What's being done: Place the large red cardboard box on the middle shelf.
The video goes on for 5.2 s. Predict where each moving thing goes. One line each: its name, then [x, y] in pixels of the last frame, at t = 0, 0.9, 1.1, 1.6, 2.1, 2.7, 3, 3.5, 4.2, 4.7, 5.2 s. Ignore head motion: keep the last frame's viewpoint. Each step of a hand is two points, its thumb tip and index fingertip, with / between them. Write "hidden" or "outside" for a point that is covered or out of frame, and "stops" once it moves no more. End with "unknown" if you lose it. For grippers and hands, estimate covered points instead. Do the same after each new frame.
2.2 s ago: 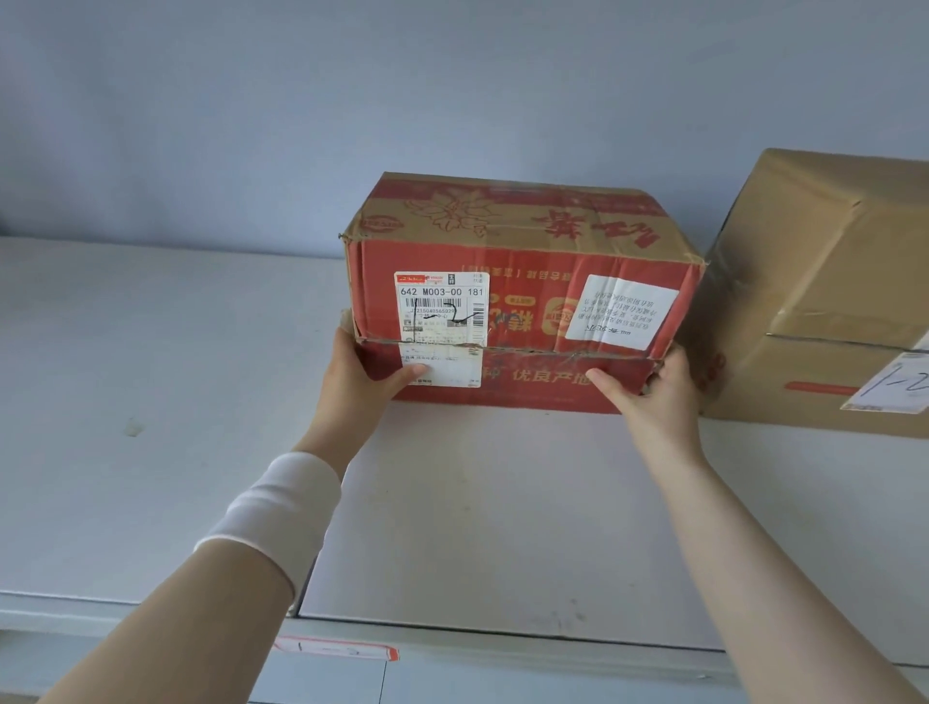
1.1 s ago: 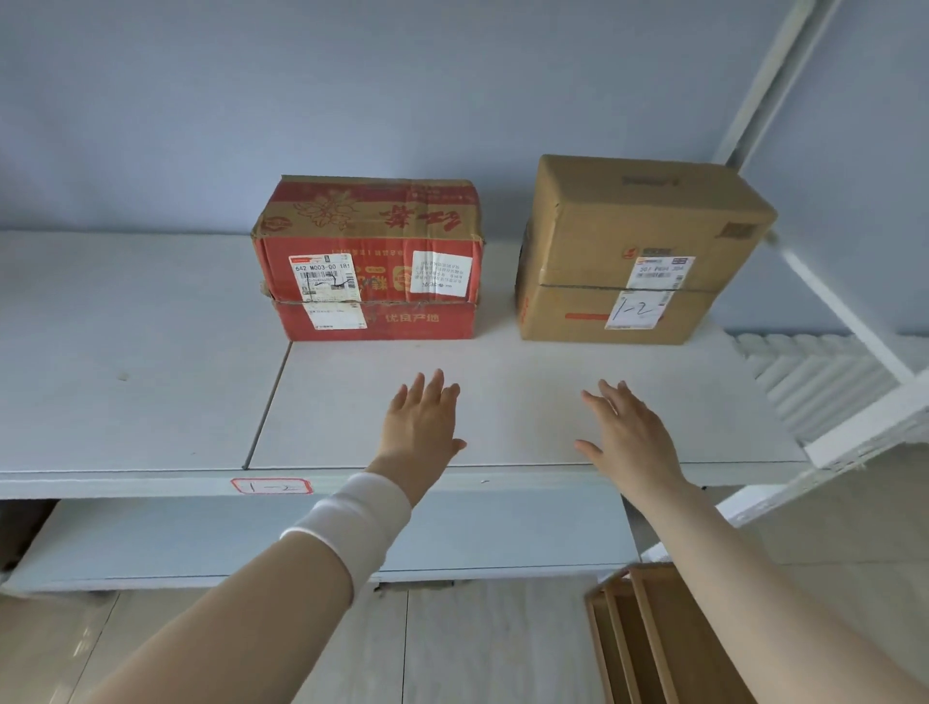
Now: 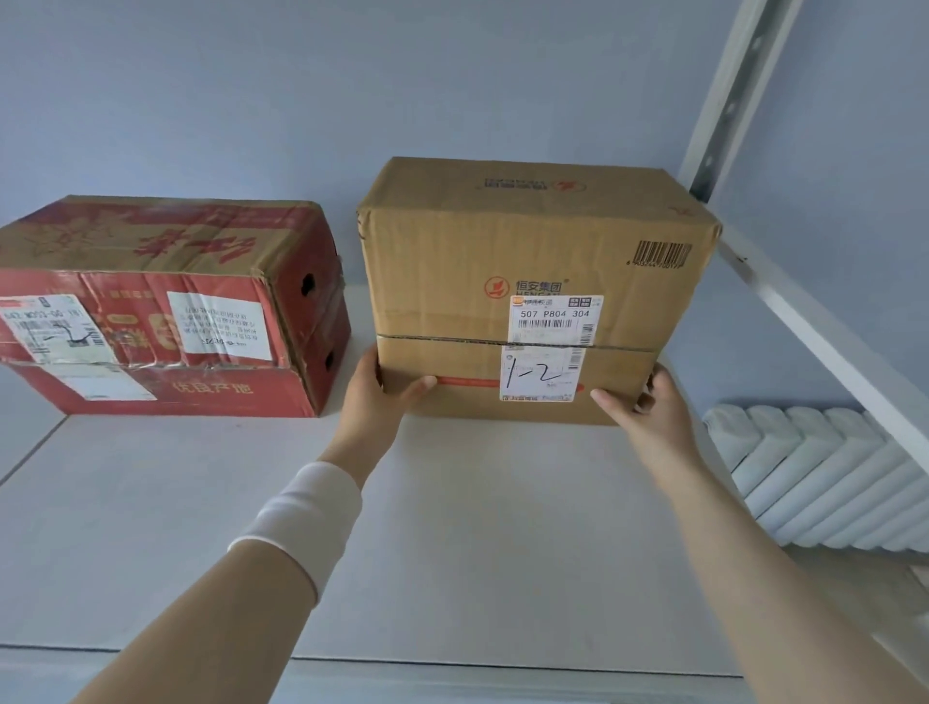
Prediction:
left hand: [430, 377]/[402, 345] [434, 383]/[386, 348] [417, 426]/[363, 377] outside/[297, 540] unknown
right hand: [593, 393]/[619, 362] [593, 406]/[622, 373] [593, 442]/[653, 397] outside/[705, 564] unknown

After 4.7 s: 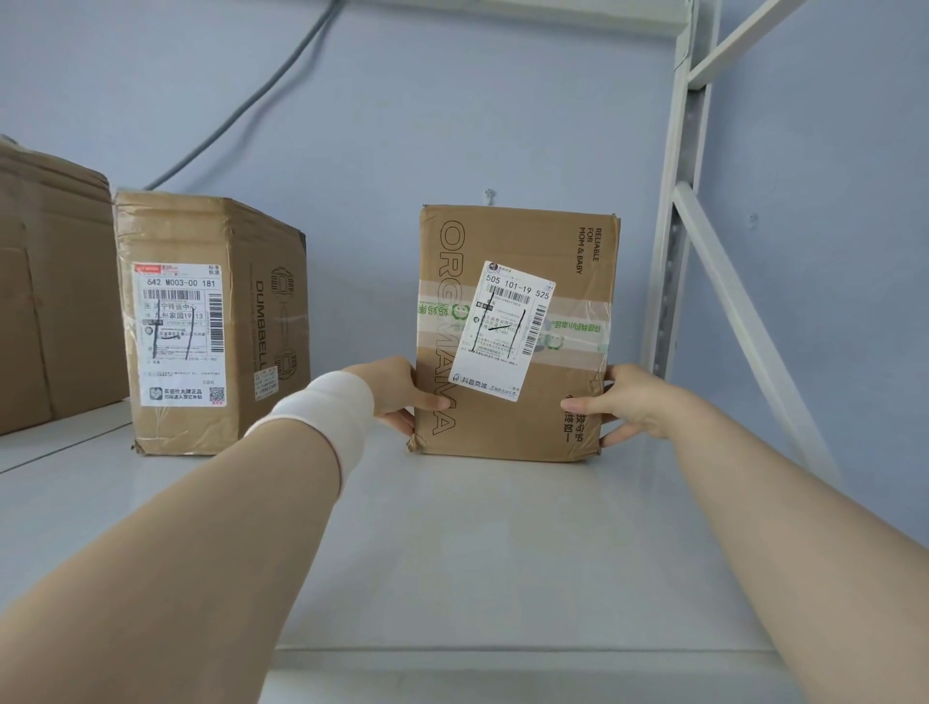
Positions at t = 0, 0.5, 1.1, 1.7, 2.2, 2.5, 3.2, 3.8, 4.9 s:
brown box with green-printed tape: [514, 334] [508, 330] [565, 336] stops
small narrow brown box: [208, 324] [208, 324] [208, 324] [208, 324] [222, 325] [248, 324] stops
left hand: [451, 408]/[434, 400] [447, 402]/[416, 373] [223, 257]/[223, 219] [114, 383]/[99, 331] [191, 381]/[192, 358] [214, 378]/[212, 356] [215, 383]/[216, 359] [133, 389]/[144, 336] outside
right hand: [559, 411]/[567, 390] [563, 384]/[612, 358] [317, 203]/[415, 184] [227, 400]/[301, 359] [223, 390]/[266, 372] [238, 391]/[289, 362] [239, 394]/[295, 359] [208, 400]/[261, 374] outside

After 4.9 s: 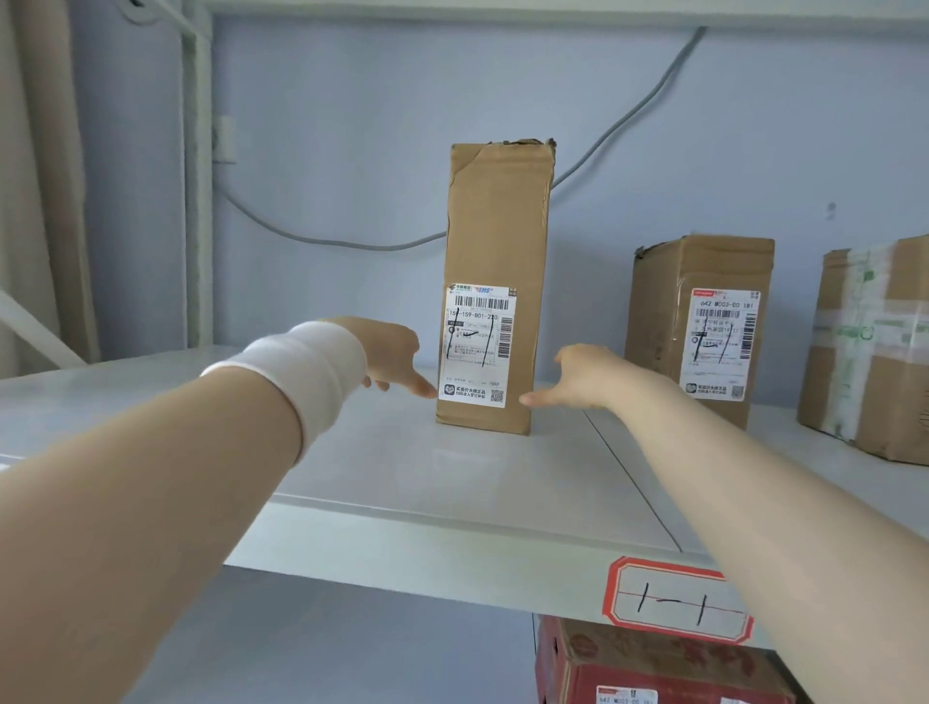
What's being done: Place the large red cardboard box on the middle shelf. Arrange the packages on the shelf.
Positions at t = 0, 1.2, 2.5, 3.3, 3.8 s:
tall brown box: [495, 286] [501, 285] [463, 277] hidden hidden
left hand: [438, 390]/[413, 354] [484, 366]/[477, 360] [509, 465]/[508, 409] unknown
right hand: [516, 397]/[556, 370] [501, 379]/[511, 364] [598, 495]/[640, 443] unknown

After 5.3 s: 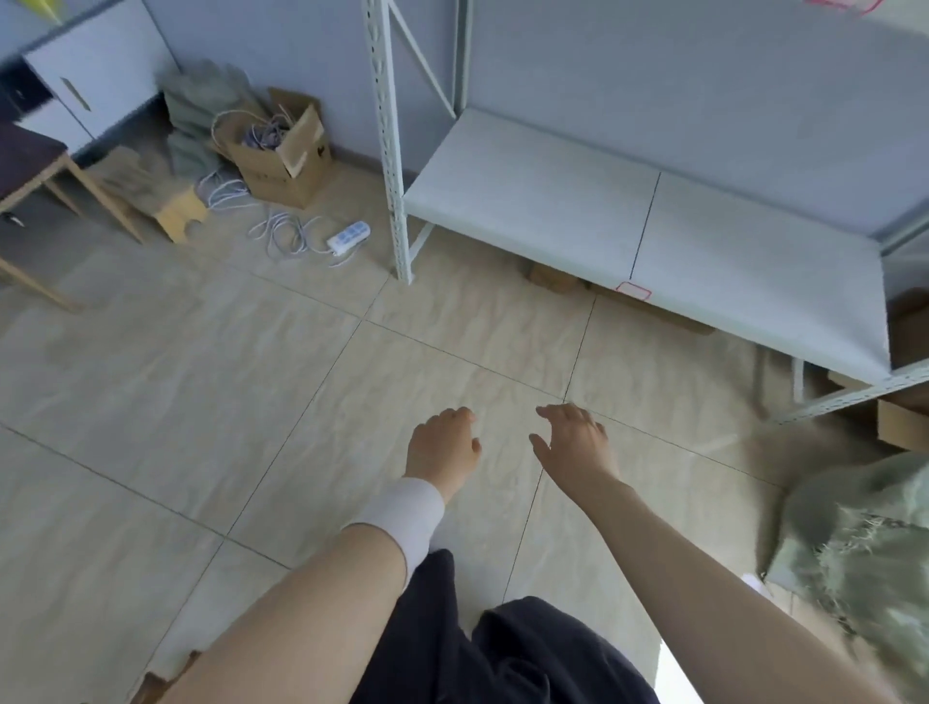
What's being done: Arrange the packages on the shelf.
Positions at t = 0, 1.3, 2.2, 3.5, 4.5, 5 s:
left hand: [471, 428]/[469, 408] outside outside outside outside outside
right hand: [535, 430]/[540, 401] outside outside outside outside outside

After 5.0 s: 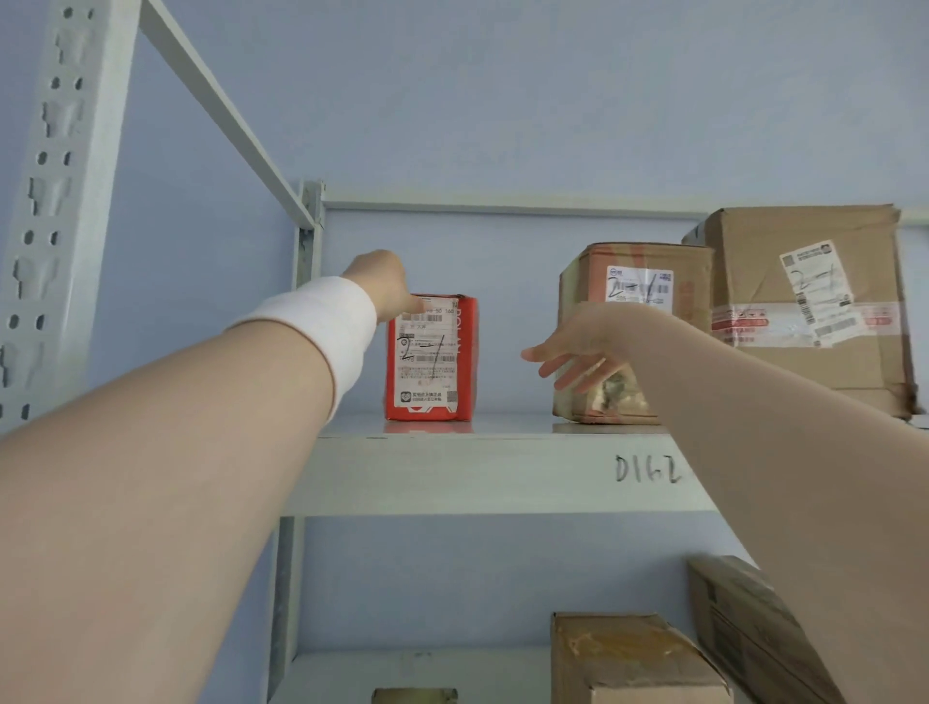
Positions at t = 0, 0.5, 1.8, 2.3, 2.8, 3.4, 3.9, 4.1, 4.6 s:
medium worn brown box with clear tape: [636, 322] [636, 322] [619, 338] [614, 341] [606, 342] [666, 314] stops
left hand: [430, 306]/[399, 285] [609, 345]/[558, 314] [585, 390]/[557, 387] [574, 391]/[544, 389] [568, 391]/[538, 391] [565, 389]/[531, 398] [788, 367]/[727, 357] [878, 349]/[811, 331] [790, 348]/[727, 329]
right hand: [519, 356]/[540, 367] [732, 384]/[742, 392] [668, 400]/[665, 394] [657, 401]/[660, 395] [646, 403]/[649, 394] [676, 381]/[673, 370] [897, 366]/[868, 352] outside outside/[927, 336]

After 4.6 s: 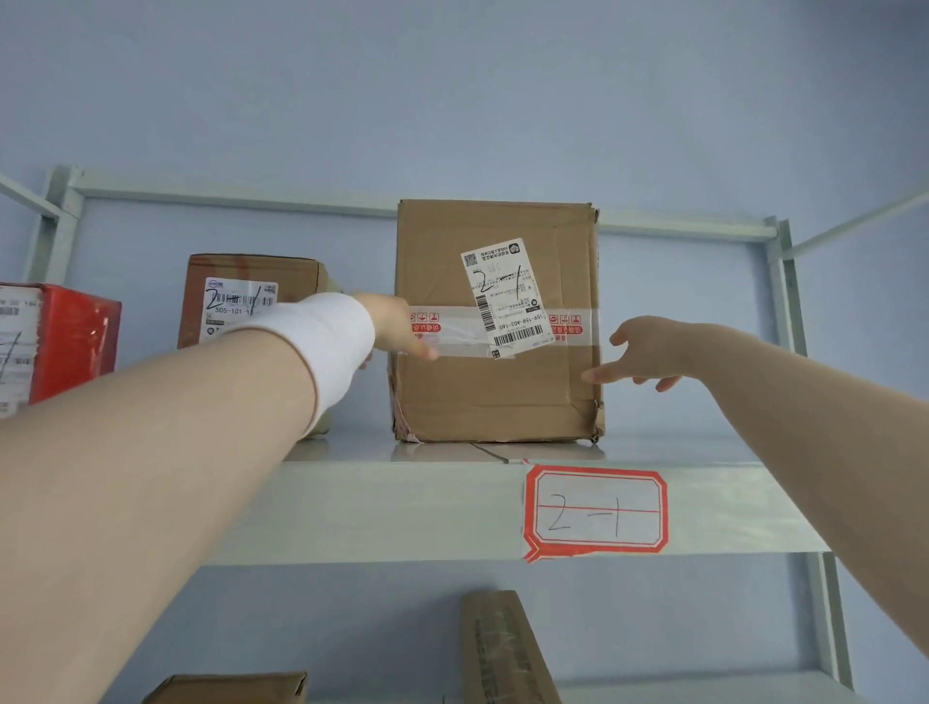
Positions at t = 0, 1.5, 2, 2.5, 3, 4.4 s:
left hand: [439, 357]/[405, 335] [417, 393]/[391, 380] [398, 365]/[356, 342] [434, 355]/[400, 332] [611, 456]/[564, 408] outside
right hand: [579, 377]/[611, 346] [564, 394]/[590, 396] [582, 383]/[615, 365] [572, 385]/[590, 355] [716, 484]/[682, 408] outside

